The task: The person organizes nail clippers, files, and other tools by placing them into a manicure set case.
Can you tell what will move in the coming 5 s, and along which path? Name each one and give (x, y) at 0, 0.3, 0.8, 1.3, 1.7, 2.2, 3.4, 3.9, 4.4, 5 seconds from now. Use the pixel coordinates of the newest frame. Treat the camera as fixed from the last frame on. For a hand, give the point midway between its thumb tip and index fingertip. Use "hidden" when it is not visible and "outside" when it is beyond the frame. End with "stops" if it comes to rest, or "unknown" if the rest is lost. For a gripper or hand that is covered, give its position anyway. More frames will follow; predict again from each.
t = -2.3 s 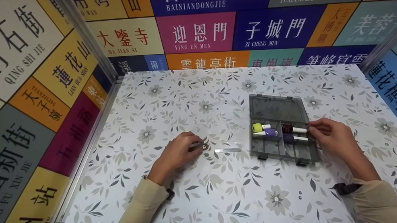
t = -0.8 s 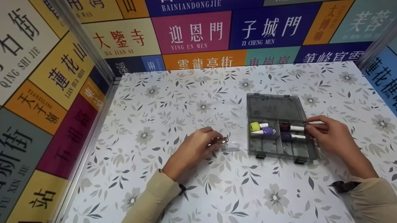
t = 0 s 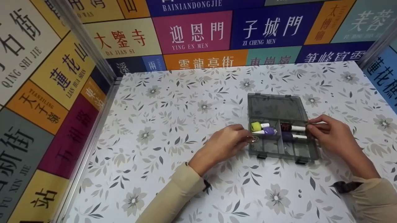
metal nail clipper: (249, 139) (259, 139) (267, 139) (272, 141) (265, 147) stops
left hand: (254, 138) (261, 137) (271, 136) (276, 137) (268, 133) (255, 135) (233, 140) (235, 138) (235, 140) (233, 141)

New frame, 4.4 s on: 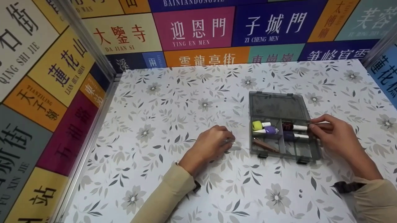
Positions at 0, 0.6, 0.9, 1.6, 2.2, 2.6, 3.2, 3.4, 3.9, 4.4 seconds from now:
left hand: (236, 139) (234, 140) (236, 139) (251, 137) (271, 141) (286, 141) (293, 144) (292, 145) (278, 144) (255, 139)

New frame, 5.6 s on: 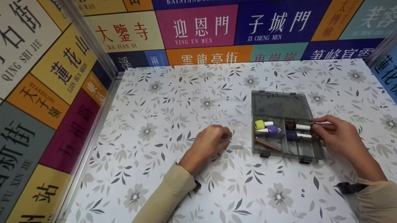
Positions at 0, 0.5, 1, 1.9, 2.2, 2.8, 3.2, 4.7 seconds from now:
left hand: (233, 136) (233, 136) (244, 135) (283, 144) (292, 143) (298, 146) (295, 148) (245, 143)

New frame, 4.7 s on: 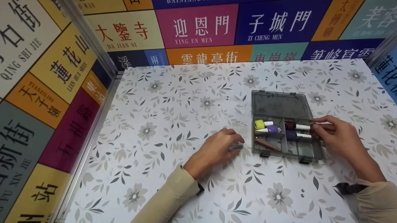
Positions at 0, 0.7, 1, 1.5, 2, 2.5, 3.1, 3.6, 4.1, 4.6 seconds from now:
flat silver nail file: (234, 147) (234, 147) (236, 146) (238, 146) (238, 142) (246, 142) (267, 147) (288, 149) (302, 147) (305, 149)
left hand: (244, 143) (239, 142) (239, 142) (240, 142) (243, 140) (251, 139) (269, 144) (290, 148) (307, 146) (311, 148)

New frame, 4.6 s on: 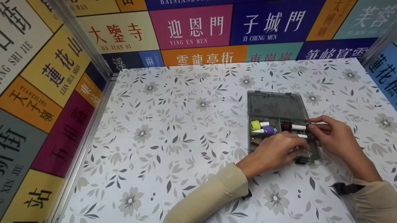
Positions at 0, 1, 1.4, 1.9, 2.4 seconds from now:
left hand: (307, 149) (301, 152) (300, 153) (277, 138) (246, 127)

